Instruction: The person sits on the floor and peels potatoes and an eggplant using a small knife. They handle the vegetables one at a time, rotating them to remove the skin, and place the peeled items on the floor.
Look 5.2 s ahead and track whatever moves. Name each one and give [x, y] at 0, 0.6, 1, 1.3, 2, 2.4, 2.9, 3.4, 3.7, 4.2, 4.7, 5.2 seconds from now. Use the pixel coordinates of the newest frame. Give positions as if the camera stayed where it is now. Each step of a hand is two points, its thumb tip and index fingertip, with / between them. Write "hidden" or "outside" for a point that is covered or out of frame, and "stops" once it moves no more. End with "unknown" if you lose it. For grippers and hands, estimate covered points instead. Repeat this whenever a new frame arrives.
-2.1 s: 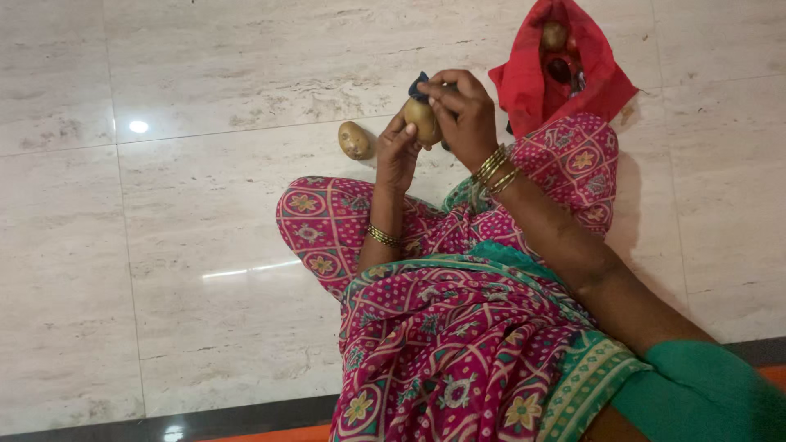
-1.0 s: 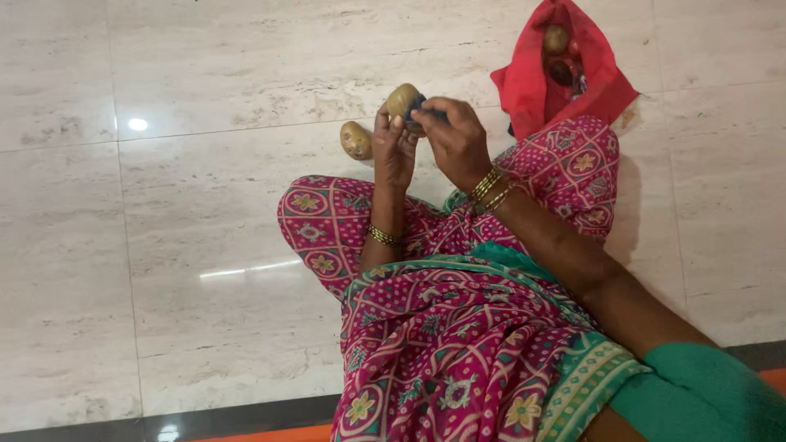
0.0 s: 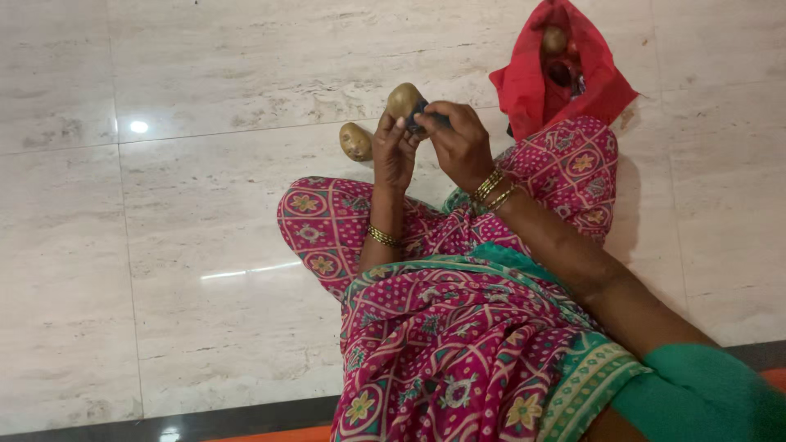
smooth brown potato: [405, 104] [405, 105] [418, 119] [401, 104] [406, 104] [419, 116] [417, 117] [409, 105] [422, 117] [410, 104] [411, 110] [427, 120]
dark blue peeler: [427, 118] [428, 121] [425, 90] [424, 120] [429, 114] [427, 90] [427, 100] [432, 116] [427, 88] [430, 109] [435, 112] [439, 96]
left hand: [401, 119]/[404, 101] [397, 119]/[399, 96] [412, 125]/[416, 101] [400, 119]/[396, 97] [404, 118]/[404, 93] [414, 125]/[416, 96] [417, 127]/[412, 95] [406, 120]/[403, 92] [416, 126]/[414, 98] [409, 122]/[401, 91] [408, 123]/[398, 93] [425, 133]/[418, 98]
right hand: [429, 128]/[419, 115] [430, 133]/[420, 118] [437, 108]/[423, 89] [428, 132]/[416, 117] [431, 128]/[421, 113] [437, 100]/[426, 85] [433, 113]/[421, 96] [435, 127]/[424, 112] [439, 98]/[426, 83] [430, 121]/[420, 107] [441, 125]/[434, 106] [448, 102]/[439, 87]

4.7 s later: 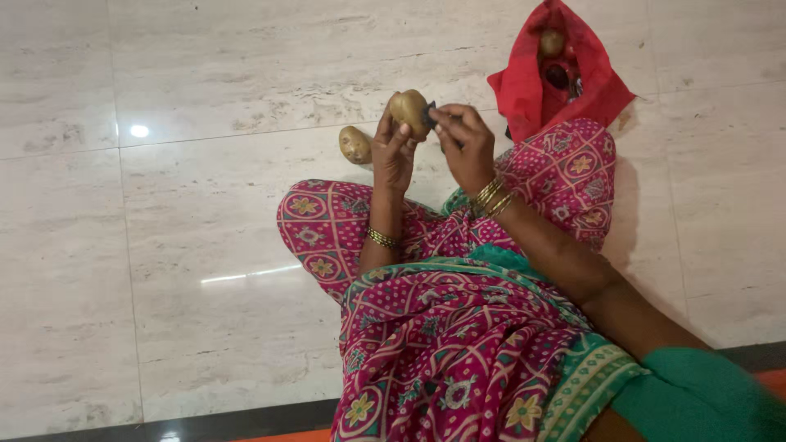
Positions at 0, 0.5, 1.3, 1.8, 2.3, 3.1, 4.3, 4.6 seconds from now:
smooth brown potato: [410, 113] [426, 123] [429, 124] [419, 120] [410, 110] [413, 108] [415, 120] [412, 111]
dark blue peeler: [434, 115] [438, 99] [439, 98] [435, 108] [429, 125] [430, 124] [426, 101] [427, 115]
left hand: [407, 126]/[397, 96] [424, 136]/[417, 101] [422, 131]/[420, 101] [415, 130]/[413, 101] [406, 123]/[404, 95] stops
right hand: [440, 128]/[433, 110] [447, 105]/[438, 90] [448, 106]/[437, 92] [442, 120]/[431, 104] [431, 138]/[422, 125] [433, 138]/[424, 123] [435, 113]/[425, 98] [431, 126]/[420, 114]

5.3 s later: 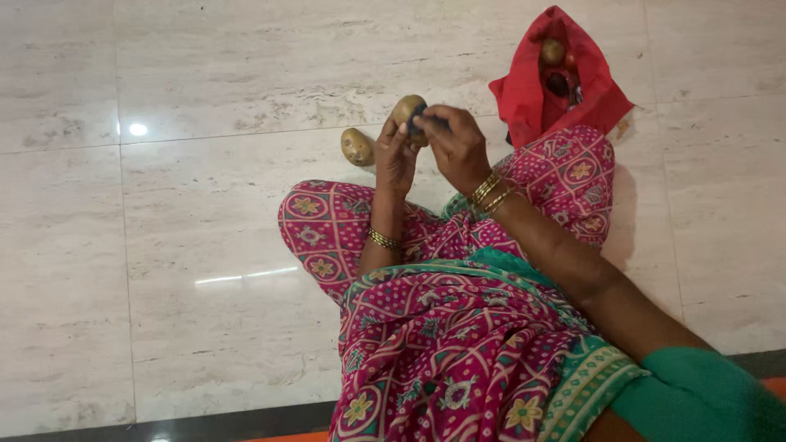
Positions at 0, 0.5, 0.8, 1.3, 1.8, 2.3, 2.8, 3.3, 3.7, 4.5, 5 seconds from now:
smooth brown potato: [410, 115] [404, 110] [415, 121] [406, 112] [406, 127] [387, 138] [378, 135] [368, 129] [368, 130] [374, 125] [379, 121]
blemished oval potato: [357, 146] [357, 146] [357, 146] [357, 146] [357, 146] [357, 146] [347, 137] [341, 131] [338, 131] [342, 128] [352, 122]
dark blue peeler: [427, 123] [425, 120] [428, 109] [430, 122] [457, 125] [473, 123] [501, 116] [571, 86] hidden hidden [599, 91]
left hand: [403, 125]/[407, 104] [396, 121]/[402, 103] [410, 126]/[414, 105] [406, 123]/[395, 97] [416, 134]/[391, 113] [400, 143]/[380, 135] [385, 134]/[362, 127] [379, 131]/[349, 117] [380, 133]/[345, 115] [385, 132]/[357, 120] [439, 167]/[427, 151]
right hand: [431, 132]/[419, 119] [427, 132]/[418, 119] [435, 123]/[422, 107] [434, 138]/[421, 122] [467, 141]/[456, 123] [480, 132]/[471, 119] [508, 125]/[502, 111] [578, 95]/[573, 76] [562, 105]/[558, 105] [575, 114]/[578, 112] [590, 85]/[598, 82]

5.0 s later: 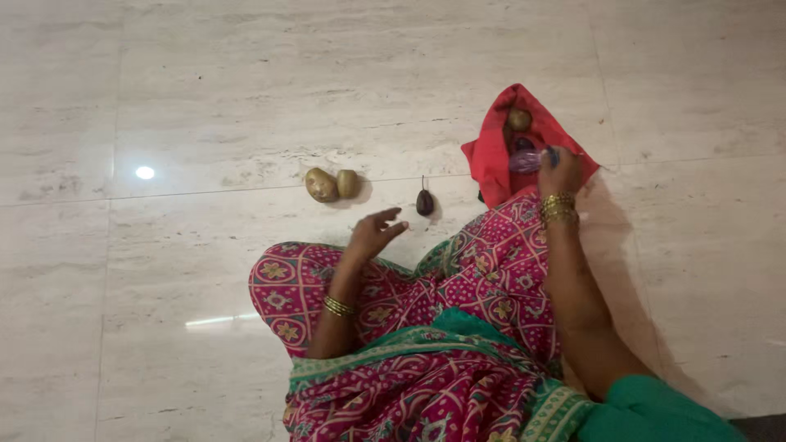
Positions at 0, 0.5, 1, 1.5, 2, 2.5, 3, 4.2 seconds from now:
dark blue peeler: [551, 157] [492, 195] [471, 205] [421, 184] [419, 178] [412, 197] [416, 176] [413, 173]
purple long-stemmed eggplant: [526, 161] [457, 194] [406, 202] [420, 204] [418, 202] [400, 191] [408, 191] [413, 196]
left hand: [406, 225]/[397, 209] [438, 223]/[433, 198] [393, 193]/[399, 185] [419, 208]/[416, 188] [416, 204]/[410, 182] [398, 194]/[392, 176] [401, 197]/[396, 175] [406, 196]/[411, 177]
right hand: [543, 152]/[550, 150] [484, 186]/[484, 186] [464, 197]/[459, 194] [426, 194]/[425, 178] [426, 188]/[422, 174] [417, 209]/[412, 193] [423, 189]/[416, 173] [419, 179]/[412, 167]

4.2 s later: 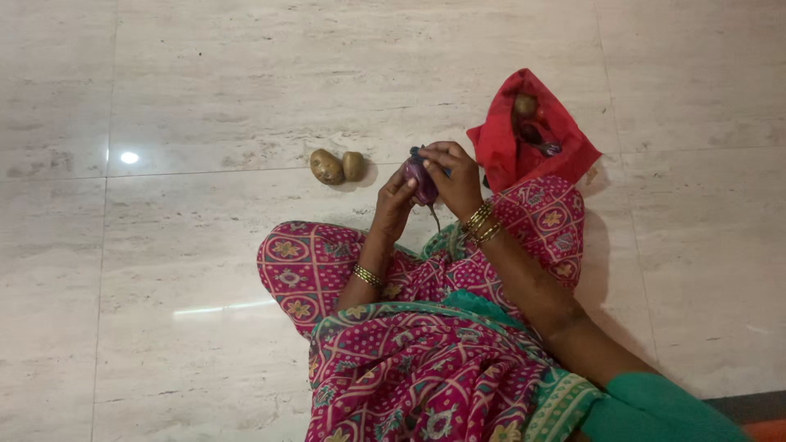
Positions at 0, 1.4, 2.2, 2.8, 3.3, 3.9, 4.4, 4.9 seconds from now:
dark blue peeler: [421, 156] [426, 159] [427, 157] [426, 154] [420, 184] [425, 157] [423, 160] [421, 187]
purple long-stemmed eggplant: [420, 180] [420, 180] [423, 181] [421, 182] [402, 165] [415, 173] [422, 188] [408, 173]
left hand: [413, 180]/[418, 160] [410, 182]/[417, 164] [415, 186]/[416, 161] [418, 189]/[416, 159] [400, 176]/[396, 152] [408, 182]/[405, 154] [415, 189]/[419, 165] [404, 179]/[401, 157]
right hand: [428, 162]/[421, 150] [431, 171]/[423, 158] [434, 165]/[427, 152] [435, 163]/[427, 150] [420, 197]/[413, 183] [430, 173]/[422, 156] [432, 168]/[423, 155] [424, 198]/[416, 184]

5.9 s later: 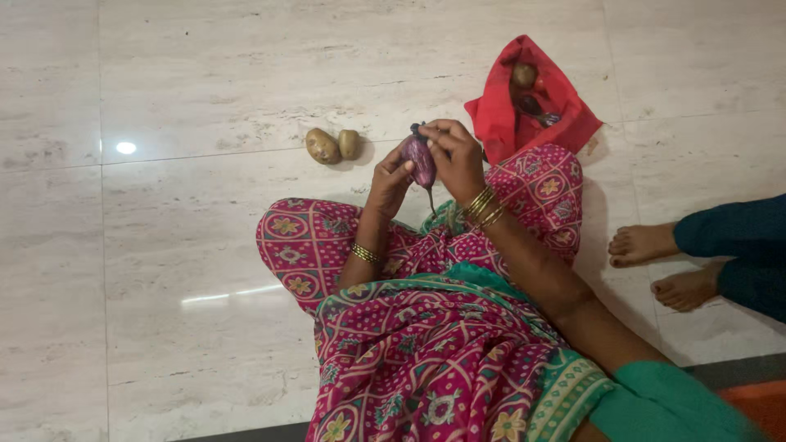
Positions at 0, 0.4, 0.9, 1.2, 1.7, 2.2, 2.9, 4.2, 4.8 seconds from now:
dark blue peeler: [420, 131] [421, 153] [485, 161] [526, 301] [450, 141] [429, 138] [427, 144] [431, 135] [429, 123]
purple long-stemmed eggplant: [419, 161] [405, 146] [419, 155] [416, 155] [423, 156] [421, 162] [419, 158] [423, 160] [424, 149]
left hand: [412, 161]/[415, 136] [399, 152]/[400, 131] [409, 159]/[410, 136] [408, 158]/[408, 136] [413, 159]/[415, 135] [412, 165]/[414, 141] [412, 160]/[413, 137] [417, 160]/[416, 136] [416, 149]/[418, 129]
right hand: [433, 143]/[422, 126] [424, 167]/[414, 151] [493, 172]/[492, 136] [518, 263]/[500, 262] [453, 150]/[449, 126] [438, 148]/[432, 131] [438, 159]/[426, 135] [438, 152]/[431, 130] [442, 140]/[432, 119]

